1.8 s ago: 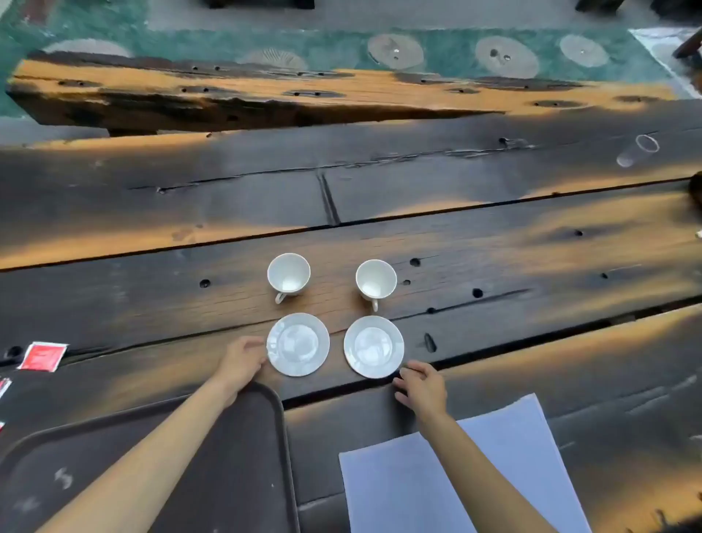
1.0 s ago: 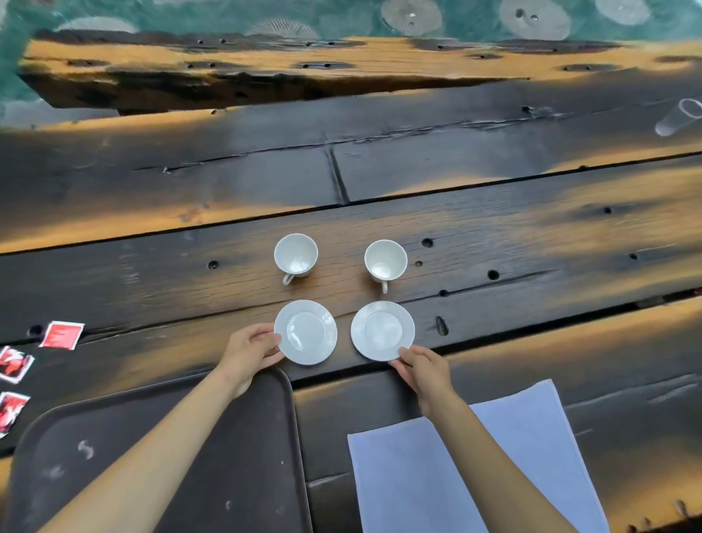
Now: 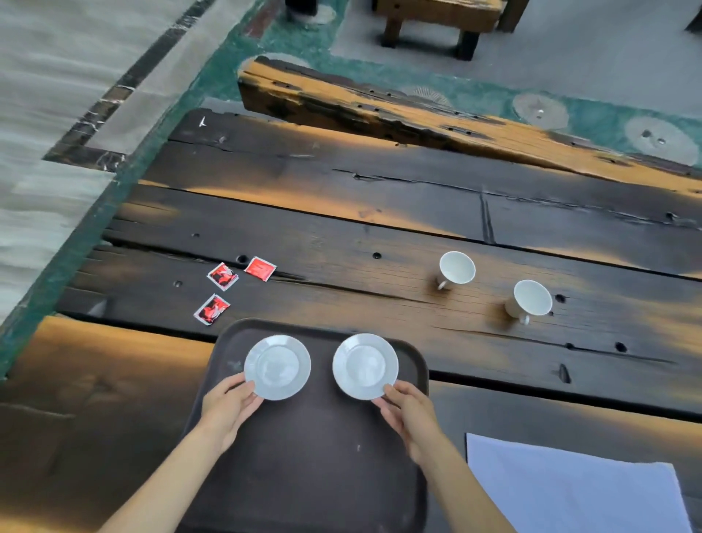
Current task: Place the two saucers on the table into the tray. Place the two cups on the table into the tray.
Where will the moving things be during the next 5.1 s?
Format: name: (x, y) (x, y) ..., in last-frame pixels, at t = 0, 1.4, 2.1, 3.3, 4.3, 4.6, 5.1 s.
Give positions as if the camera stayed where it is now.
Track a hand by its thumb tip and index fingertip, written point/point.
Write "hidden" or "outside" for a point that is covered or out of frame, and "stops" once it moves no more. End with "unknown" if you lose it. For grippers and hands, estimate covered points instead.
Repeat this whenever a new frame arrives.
white saucer: (278, 367) (258, 360) stops
white saucer: (365, 366) (322, 371) stops
white teacup: (456, 269) (456, 269) (456, 269) (409, 278) (254, 353) (250, 360) (248, 360)
white teacup: (531, 299) (531, 299) (531, 299) (511, 313) (333, 350) (324, 354) (324, 354)
left hand: (251, 389)/(252, 380) (236, 368)/(240, 355) (451, 289)/(428, 252) (418, 302)/(407, 262) (261, 383)/(243, 338) (256, 388)/(239, 344) (254, 390)/(230, 333)
right hand: (386, 389)/(383, 387) (384, 385)/(382, 380) (538, 320)/(559, 318) (494, 323)/(527, 303) (314, 376)/(339, 336) (302, 379)/(327, 339) (300, 378)/(347, 331)

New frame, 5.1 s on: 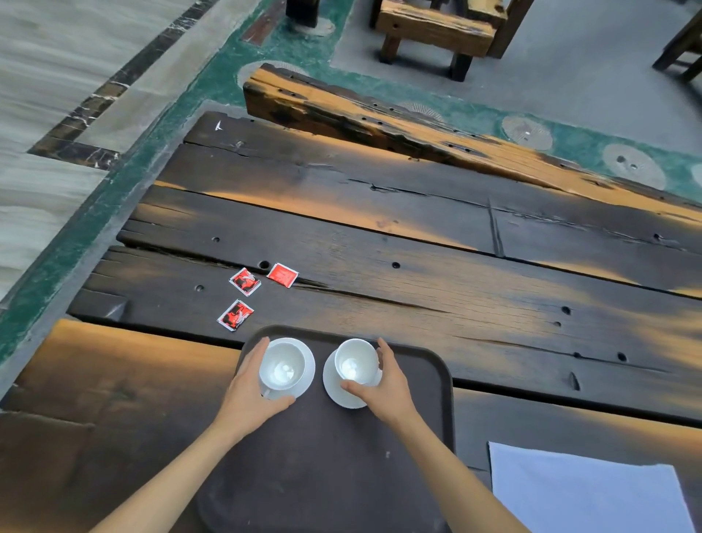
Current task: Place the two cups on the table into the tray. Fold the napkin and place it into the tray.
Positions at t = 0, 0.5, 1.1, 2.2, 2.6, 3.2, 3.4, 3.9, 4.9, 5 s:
white cloth napkin: (587, 495) (587, 495) (587, 495) outside (666, 480) outside outside outside (618, 450) (608, 445)
left hand: (293, 397)/(265, 339) (362, 414)/(341, 337) (533, 478)/(517, 426) (529, 459)/(535, 466) (553, 395)/(564, 400) (591, 317)/(599, 317) (591, 301)/(594, 301) (605, 287)/(605, 283) (515, 434)/(526, 437) (507, 418)/(516, 419)
right hand: (341, 385)/(380, 338) (428, 417)/(460, 369) (624, 484)/(625, 451) (687, 485)/(696, 484) outside outside outside outside outside (694, 418)/(688, 420)

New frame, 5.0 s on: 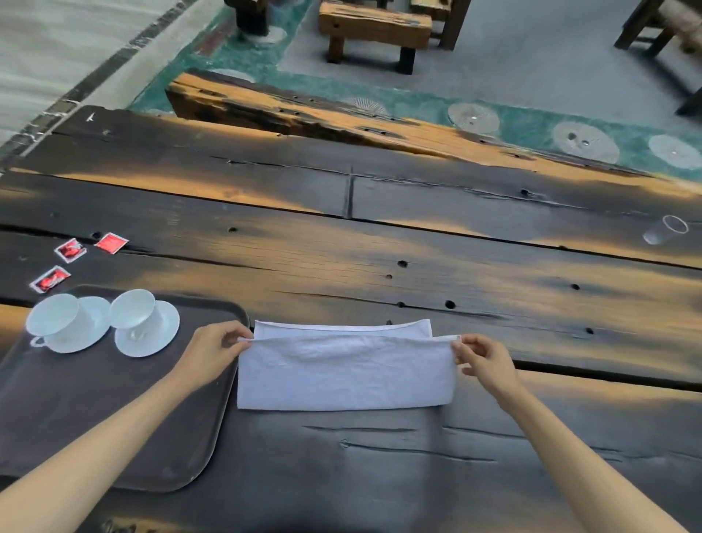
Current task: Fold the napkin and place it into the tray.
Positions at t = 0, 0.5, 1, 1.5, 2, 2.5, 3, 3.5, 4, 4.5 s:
white cloth napkin: (346, 368) (344, 356) (345, 358) (351, 358) (355, 368) (379, 354) (381, 298) (375, 218) (367, 277) (372, 208)
left hand: (246, 347)/(251, 346) (256, 323)/(256, 323) (266, 328)/(270, 320) (403, 336)/(413, 321) (425, 333)/(434, 337) (426, 303)/(428, 307) (367, 229)/(368, 225) (335, 168)/(327, 165) (323, 158)/(320, 140) (322, 120)/(326, 117)
right hand: (456, 344)/(455, 347) (433, 324)/(435, 328) (435, 327)/(438, 335) (437, 382)/(450, 389) (441, 386)/(450, 378) (468, 362)/(467, 351) (448, 252)/(448, 249) (456, 172)/(450, 170) (459, 173)/(452, 156) (454, 141)/(446, 142)

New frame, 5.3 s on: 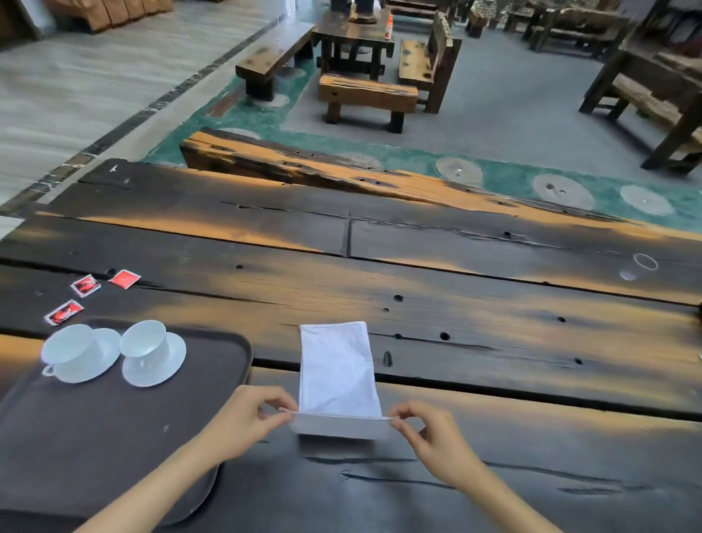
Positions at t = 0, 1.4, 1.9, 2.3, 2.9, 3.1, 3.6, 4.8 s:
white cloth napkin: (338, 381) (337, 366) (334, 369) (335, 367) (335, 362) (334, 362) (330, 416) (336, 415)
left hand: (289, 416)/(293, 421) (303, 330)/(306, 325) (327, 354)/(314, 331) (328, 356)/(317, 331) (299, 406)/(302, 408) (299, 404)/(303, 405) (288, 433)/(294, 434) (326, 412)/(329, 391)
right hand: (396, 420)/(389, 420) (372, 326)/(368, 324) (342, 348)/(349, 327) (344, 347)/(352, 326) (375, 398)/(371, 387) (378, 403)/(371, 398) (378, 431)/(376, 435) (355, 412)/(359, 390)

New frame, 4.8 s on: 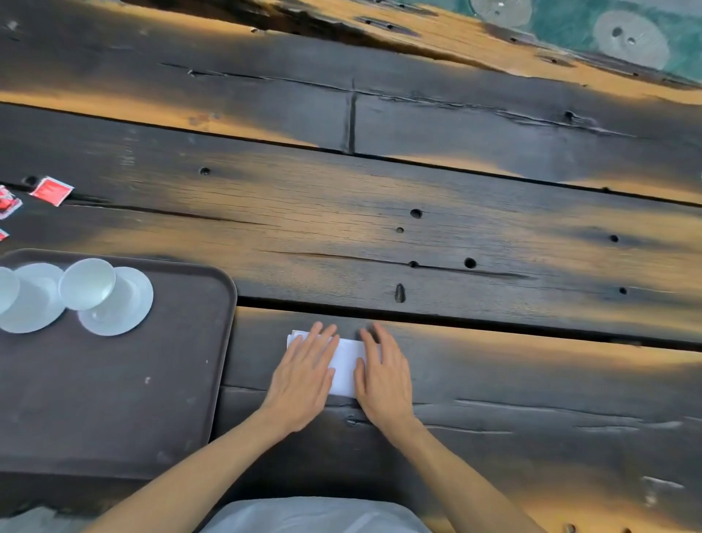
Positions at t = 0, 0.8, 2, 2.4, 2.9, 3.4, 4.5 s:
white cloth napkin: (340, 365) (335, 376) (334, 366) (334, 371) (304, 375) (176, 388) (90, 402)
left hand: (329, 367)/(331, 338) (322, 361)/(311, 329) (298, 372)/(296, 379) (301, 387)/(297, 384) (251, 404)/(263, 393) (28, 443)/(64, 414) outside
right hand: (363, 361)/(367, 335) (351, 368)/(367, 337) (380, 379)/(393, 387) (376, 386)/(382, 394) (353, 402)/(337, 400) (192, 422)/(189, 409) (79, 412)/(83, 416)

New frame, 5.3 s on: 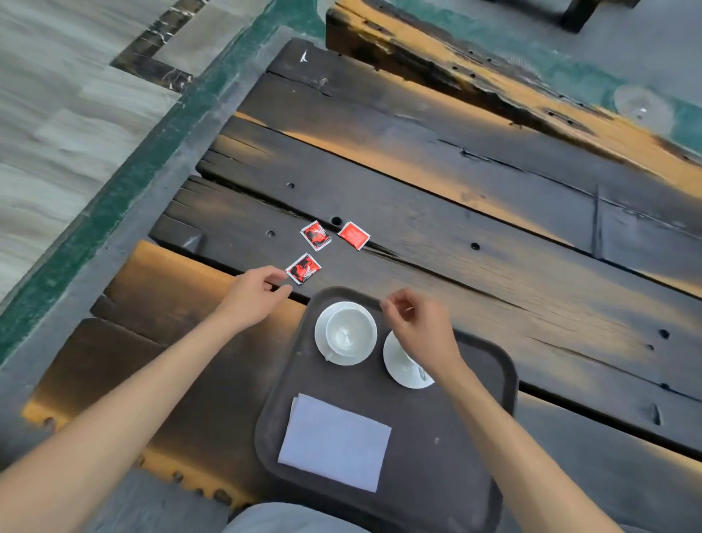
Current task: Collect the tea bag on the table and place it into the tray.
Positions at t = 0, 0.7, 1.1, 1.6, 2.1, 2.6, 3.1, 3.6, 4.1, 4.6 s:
red and black tea bag: (303, 268) (302, 269) (291, 261) (273, 259) (276, 256) (287, 251) (285, 258) (290, 256) (309, 258) (310, 256)
red and black tea bag: (316, 235) (316, 235) (316, 235) (314, 234) (312, 231) (294, 252) (291, 258) (297, 255) (315, 256) (318, 253)
red tea bag with white border: (353, 235) (353, 235) (353, 235) (353, 235) (353, 235) (353, 235) (351, 234) (344, 244) (342, 241) (333, 240)
left hand: (288, 289)/(287, 281) (261, 250)/(279, 255) (283, 259)/(296, 259) (269, 262)/(274, 253) (271, 253)/(277, 249) (290, 255)/(292, 243) (287, 263)/(288, 252) (293, 260)/(295, 249) (312, 260)/(315, 252) (320, 251)/(323, 249)
right hand: (386, 303)/(387, 313) (298, 273)/(322, 264) (289, 269)/(292, 253) (313, 231)/(326, 224) (313, 232)/(313, 237) (305, 243)/(313, 243) (348, 240)/(360, 225) (359, 250)/(353, 244) (355, 262)/(346, 251) (337, 277)/(319, 259)

